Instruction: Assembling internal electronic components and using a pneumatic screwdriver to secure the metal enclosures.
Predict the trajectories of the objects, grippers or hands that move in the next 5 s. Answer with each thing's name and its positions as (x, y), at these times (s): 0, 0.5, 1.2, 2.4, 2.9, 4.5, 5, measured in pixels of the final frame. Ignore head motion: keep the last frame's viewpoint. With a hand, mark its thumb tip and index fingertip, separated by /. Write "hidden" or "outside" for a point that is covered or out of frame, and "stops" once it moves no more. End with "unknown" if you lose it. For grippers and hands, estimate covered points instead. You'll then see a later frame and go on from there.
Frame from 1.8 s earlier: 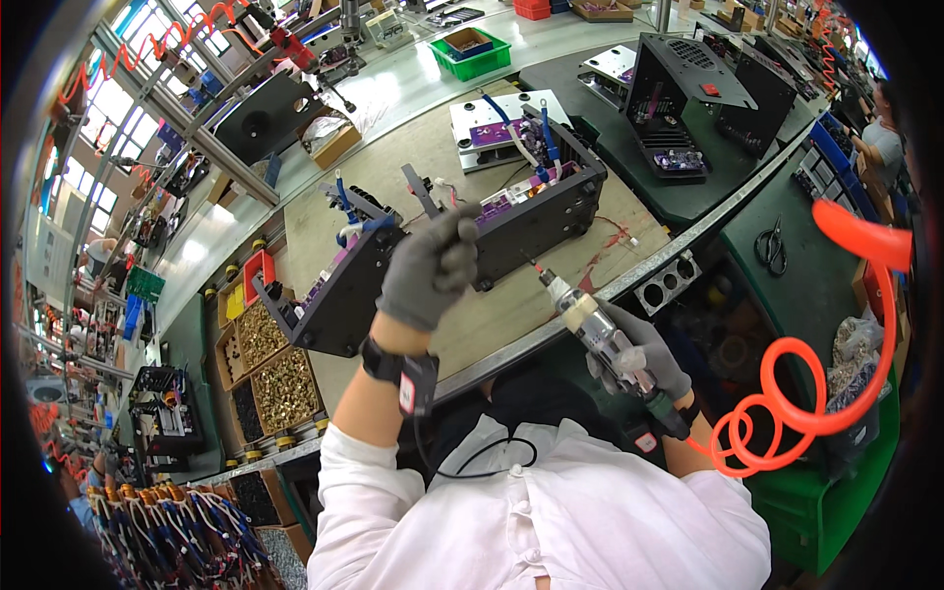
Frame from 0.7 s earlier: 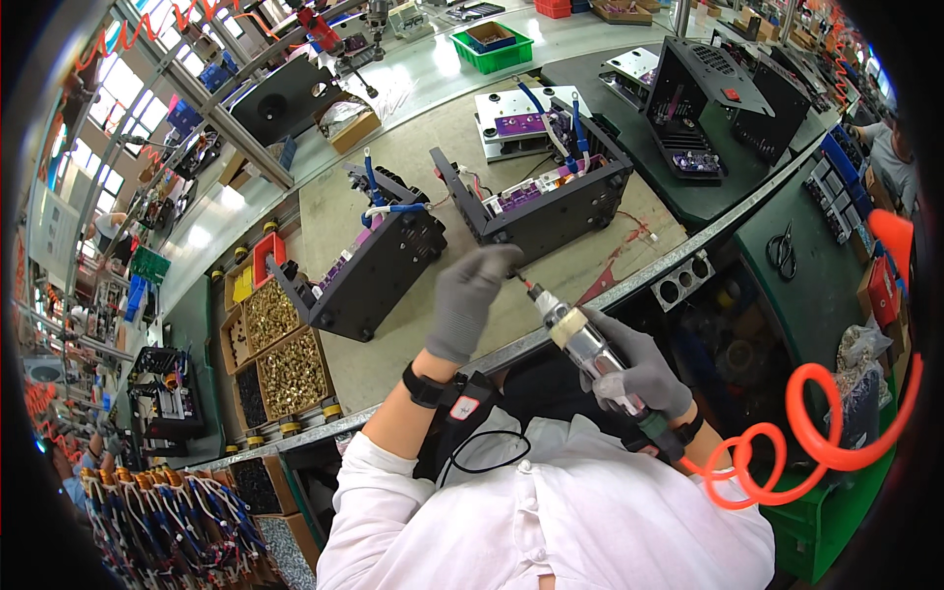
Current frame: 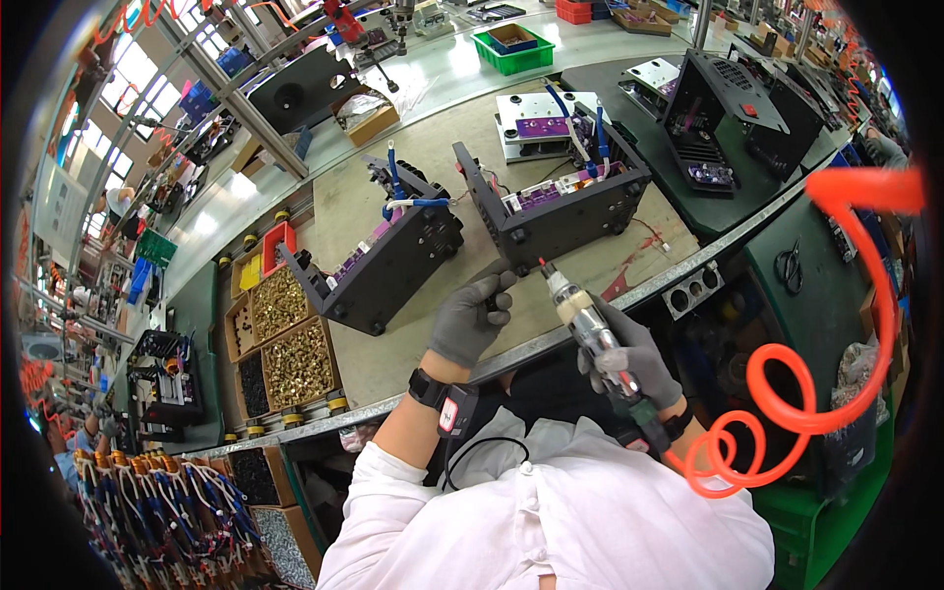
pneumatic screwdriver with orange coiled hose: (599, 342) (600, 364) (616, 341) (614, 328) (619, 349) (582, 355) (583, 351)
left hand: (489, 271)/(502, 263) (504, 262)/(520, 276) (538, 289)/(549, 290) (504, 287)/(519, 286) (528, 270)/(541, 279) (464, 250)/(477, 249) (456, 245)/(464, 235)
right hand: (607, 364)/(582, 304) (616, 392)/(580, 331) (621, 359)/(605, 309) (614, 337)/(611, 289) (626, 372)/(606, 323) (588, 379)/(581, 320) (589, 379)/(581, 317)

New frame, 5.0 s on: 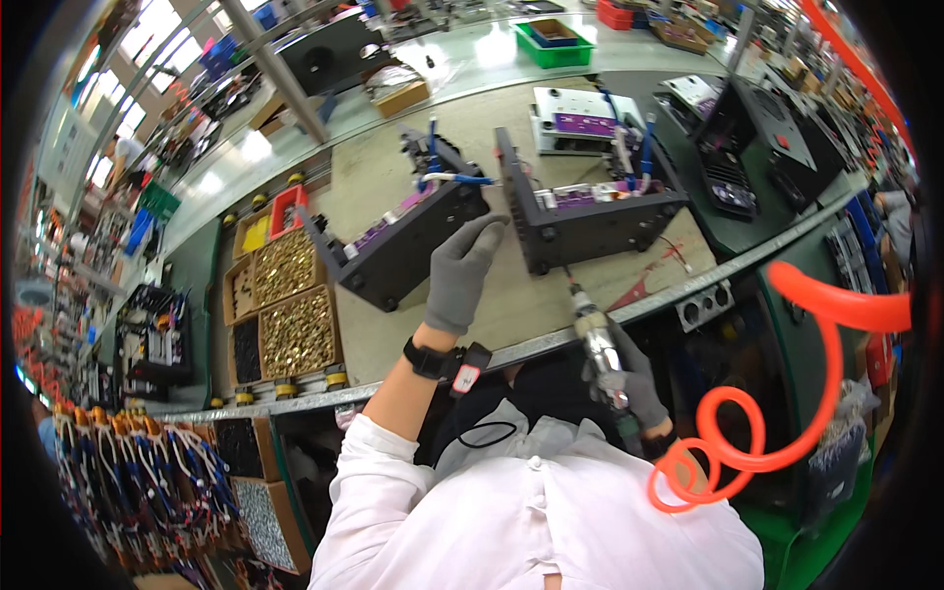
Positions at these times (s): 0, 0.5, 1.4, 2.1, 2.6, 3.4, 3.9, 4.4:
pneumatic screwdriver with orange coiled hose: (602, 354) (685, 286) hidden (596, 311) (644, 294) (658, 209) (649, 239) (636, 266)
black metal enclosure with purple circuit board: (593, 214) (593, 214) (574, 178) (483, 164) stops
black metal enclosure with purple circuit board: (398, 236) (398, 236) (424, 232) (406, 250) (428, 260) (373, 282) stops
left hand: (499, 229)/(506, 219) (195, 463)/(198, 442) (342, 220)/(337, 223) (516, 367)/(509, 313) (367, 313)/(358, 298) (319, 318)/(322, 316) (227, 326)/(235, 323) (450, 270)/(481, 282)
right hand: (605, 383)/(602, 320) (679, 273)/(671, 269) (565, 209)/(570, 182) (629, 310)/(593, 281) (622, 306)/(619, 281) (615, 256)/(623, 220) (605, 257)/(611, 230) (632, 278)/(660, 181)

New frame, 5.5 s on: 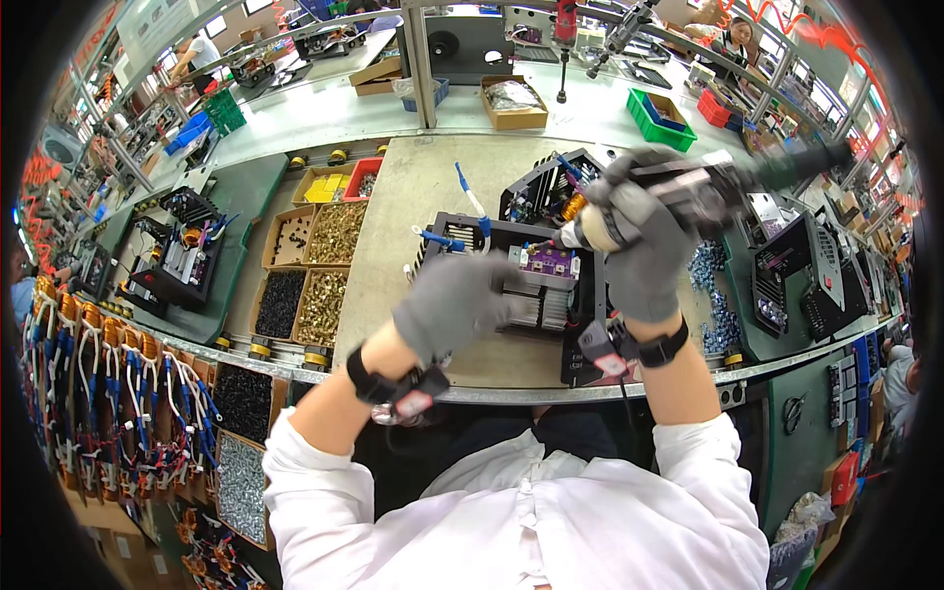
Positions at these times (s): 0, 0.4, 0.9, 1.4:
pneumatic screwdriver with orange coiled hose: (686, 199) (585, 149) (528, 147) (693, 196)
left hand: (521, 310)/(514, 283) (496, 264)/(486, 233) (497, 260)/(482, 236) (486, 273)/(512, 275)
right hand: (627, 192)/(643, 154) (532, 178)/(539, 155) (494, 183)/(495, 174) (645, 210)/(648, 154)

